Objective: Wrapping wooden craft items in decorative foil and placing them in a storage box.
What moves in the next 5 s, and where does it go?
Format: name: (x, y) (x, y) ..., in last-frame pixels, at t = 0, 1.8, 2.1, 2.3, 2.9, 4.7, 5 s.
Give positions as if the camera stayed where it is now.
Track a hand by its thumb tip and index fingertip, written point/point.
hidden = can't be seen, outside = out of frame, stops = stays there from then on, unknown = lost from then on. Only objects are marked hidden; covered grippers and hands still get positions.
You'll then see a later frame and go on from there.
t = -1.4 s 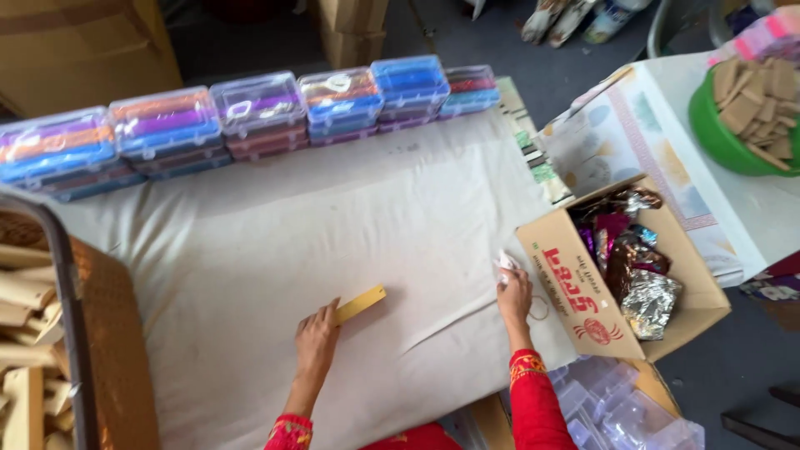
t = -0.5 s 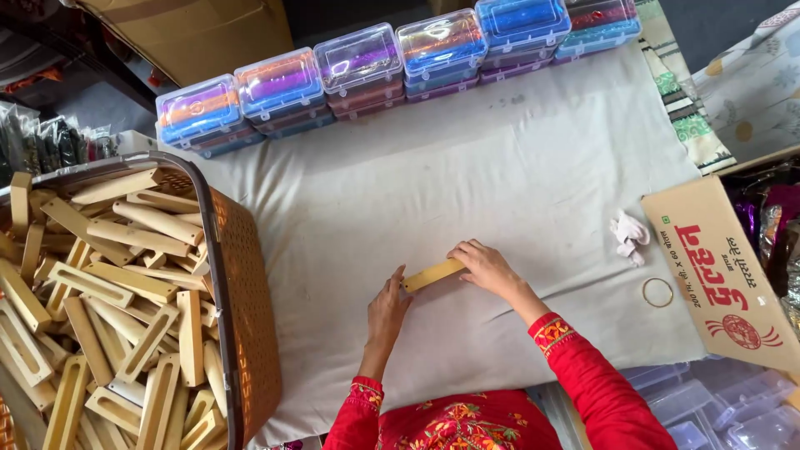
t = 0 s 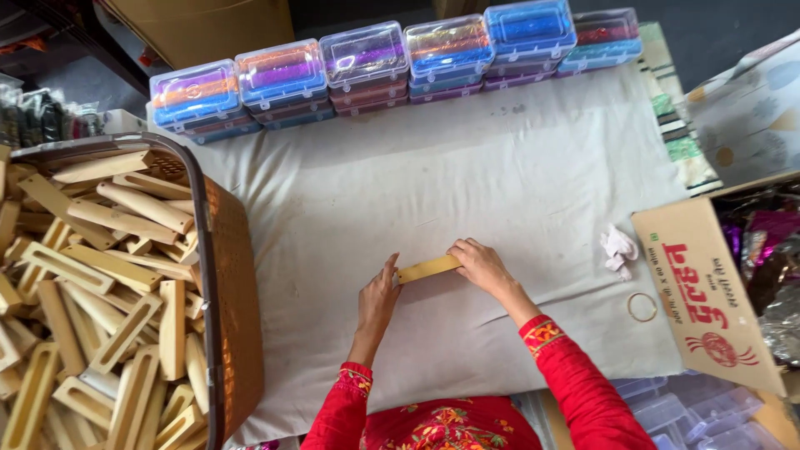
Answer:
yellow wooden block: (429, 267) (452, 265) (452, 265) (452, 265) (439, 264) stops
crumpled white rag: (618, 249) (750, 213) (739, 205) (736, 204) (723, 202) stops
right hand: (456, 270)/(448, 253) (721, 221)/(735, 207) (750, 193)/(736, 201) (714, 195)/(715, 192) (459, 268)/(447, 243) (462, 261)/(455, 246) (463, 260)/(457, 244)

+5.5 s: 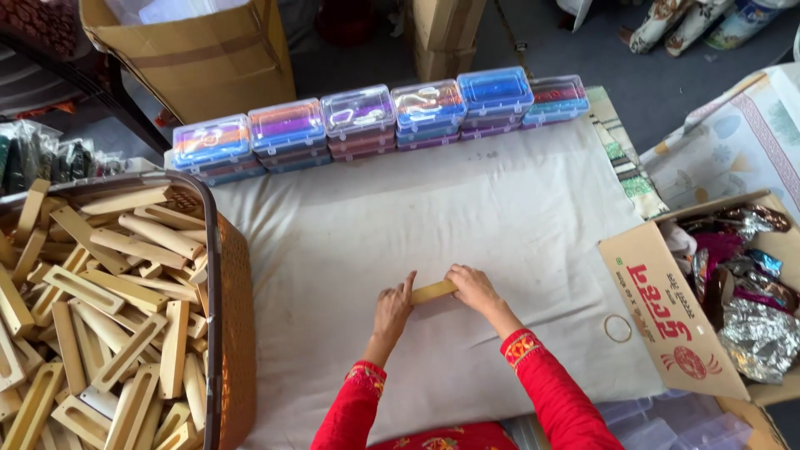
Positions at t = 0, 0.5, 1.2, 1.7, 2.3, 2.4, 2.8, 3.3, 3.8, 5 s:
bronze and silver foil sheet: (759, 337) (759, 337) (759, 337) (759, 337) (718, 312) (716, 311) (711, 313) (718, 307) (720, 289) (588, 301)
left hand: (412, 308)/(412, 271) (400, 325)/(373, 288) (389, 362)/(383, 341) (408, 351)/(411, 336) (450, 352)/(458, 339) (454, 350)/(461, 336) (468, 346)/(472, 332) (473, 349)/(478, 334) (469, 350)/(474, 335) (595, 319)/(592, 268)
right hand: (453, 295)/(447, 280) (456, 300)/(456, 254) (490, 327)/(504, 296) (716, 321)/(736, 314) (732, 309)/(765, 296) (725, 310)/(769, 299) (735, 314)/(763, 306) (750, 294)/(761, 294) (758, 277)/(779, 269) (603, 278)/(608, 258)

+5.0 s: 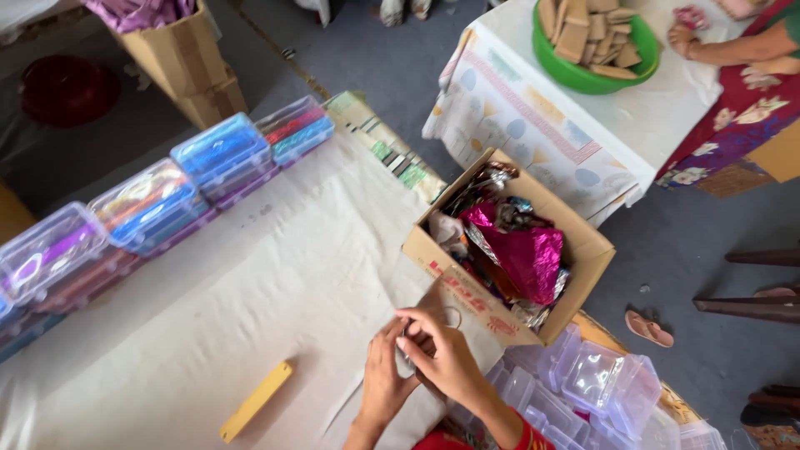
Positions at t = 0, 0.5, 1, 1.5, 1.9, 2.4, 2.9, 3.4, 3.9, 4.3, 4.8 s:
bronze and silver foil sheet: (406, 356) (406, 345) (393, 362) (374, 372) (377, 371) (351, 379) (321, 430) (284, 445) (264, 437) (330, 385) outside
rounded beige stone: hidden hidden (500, 229) (512, 218) (476, 249) (476, 252) (476, 252) hidden hidden hidden hidden
left hand: (422, 367)/(396, 321) (402, 364)/(402, 337) (388, 387)/(391, 357) (362, 401)/(364, 368) (366, 401)/(368, 369) (343, 389)/(336, 368) (292, 431)/(274, 406) (273, 449)/(258, 425) (249, 446)/(260, 423) outside/(284, 427) outside
right hand: (405, 334)/(405, 306) (517, 216)/(522, 212) (501, 233)/(506, 223) (501, 226)/(518, 207) (469, 256)/(476, 233) (468, 226)/(479, 216) (304, 428)/(292, 407) (289, 412)/(282, 393) (266, 400)/(267, 388) (302, 362)/(304, 357) (270, 389)/(269, 385)

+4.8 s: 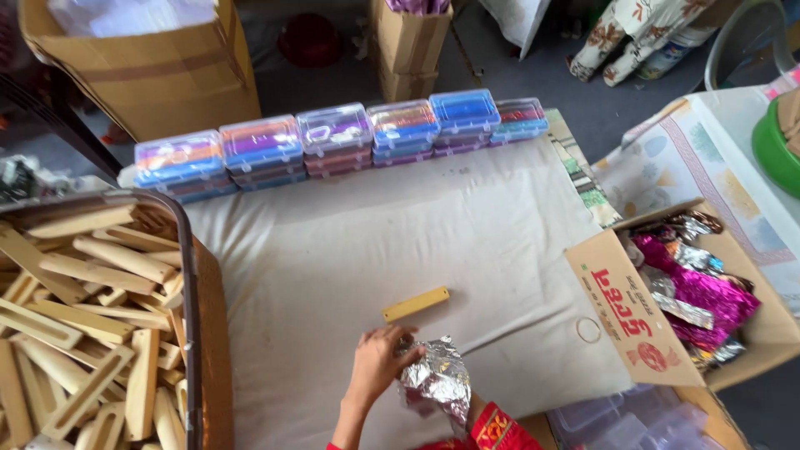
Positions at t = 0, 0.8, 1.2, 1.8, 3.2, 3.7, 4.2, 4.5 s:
yellow wooden block: (416, 304) (416, 302) (406, 316) (430, 340) (423, 348) (425, 346) (423, 351) (426, 358)
bronze and silver foil sheet: (436, 379) (401, 347) (386, 373) (412, 332) (411, 309) (422, 329) (426, 345) (430, 346)
left hand: (423, 346)/(412, 325) (386, 342)/(378, 319) (366, 325)/(355, 305) (408, 289)/(403, 272) (419, 371)/(413, 351) (415, 367)/(405, 340) (417, 370)/(399, 360) (415, 379)/(412, 362)
right hand: (441, 303)/(441, 299) (422, 303)/(421, 293) (423, 324)/(413, 303) (436, 345)/(436, 326) (430, 361)/(427, 338) (435, 352)/(433, 331) (437, 344)/(437, 330) (444, 339)/(440, 330)

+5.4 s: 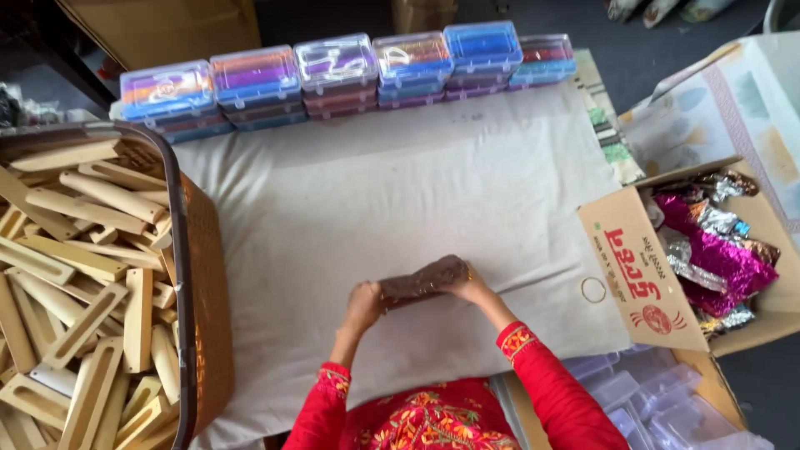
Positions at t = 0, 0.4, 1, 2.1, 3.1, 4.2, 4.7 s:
yellow wooden block: (415, 292) (424, 300) (409, 287) (411, 282) (408, 273) stops
bronze and silver foil sheet: (421, 281) (428, 289) (417, 274) (416, 274) (409, 266) stops
left hand: (394, 298)/(389, 297) (398, 311)/(395, 301) (397, 286)/(393, 282) (403, 290)/(402, 275) (394, 288)/(395, 266) (380, 283)/(374, 274) (377, 275)/(371, 275)
right hand: (435, 285)/(436, 272) (440, 278)/(436, 268) (425, 283)/(429, 267) (427, 287)/(426, 270) (425, 287)/(420, 262) (431, 274)/(438, 256) (430, 269)/(438, 250)

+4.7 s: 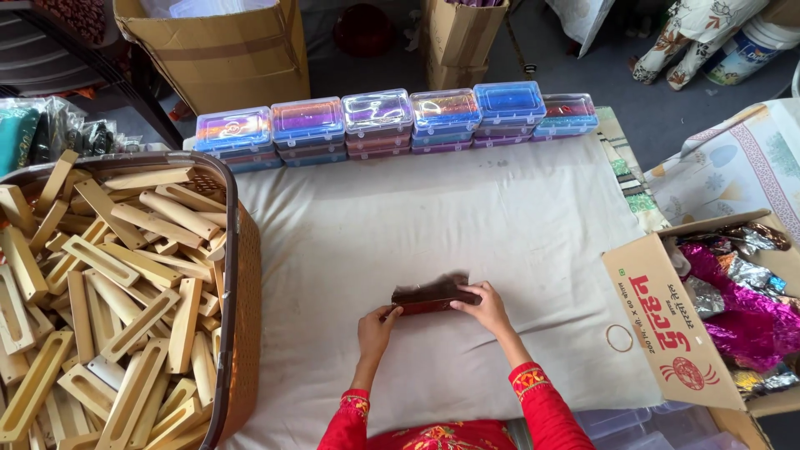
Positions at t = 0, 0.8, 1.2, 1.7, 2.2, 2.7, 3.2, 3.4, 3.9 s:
yellow wooden block: (428, 304) (428, 303) (425, 306) (436, 302) (432, 297) (432, 295) (423, 274) (378, 263) (359, 265)
bronze and silver foil sheet: (431, 296) (430, 298) (425, 304) (436, 301) (433, 296) (432, 294) (423, 274) (378, 263) (359, 265)
left hand: (401, 306)/(394, 306) (401, 311)/(396, 290) (402, 309)/(408, 298) (426, 310)/(428, 294) (420, 303)/(425, 296) (423, 303)/(424, 284) (413, 292)/(405, 277) (375, 278)/(364, 272) (355, 277)/(350, 279)
right hand: (452, 304)/(461, 286) (450, 300)/(466, 295) (450, 300)/(445, 284) (452, 295)/(448, 292) (451, 298)/(444, 290) (446, 289)/(443, 285) (453, 295)/(460, 271) (451, 317)/(460, 289) (453, 317)/(461, 289)

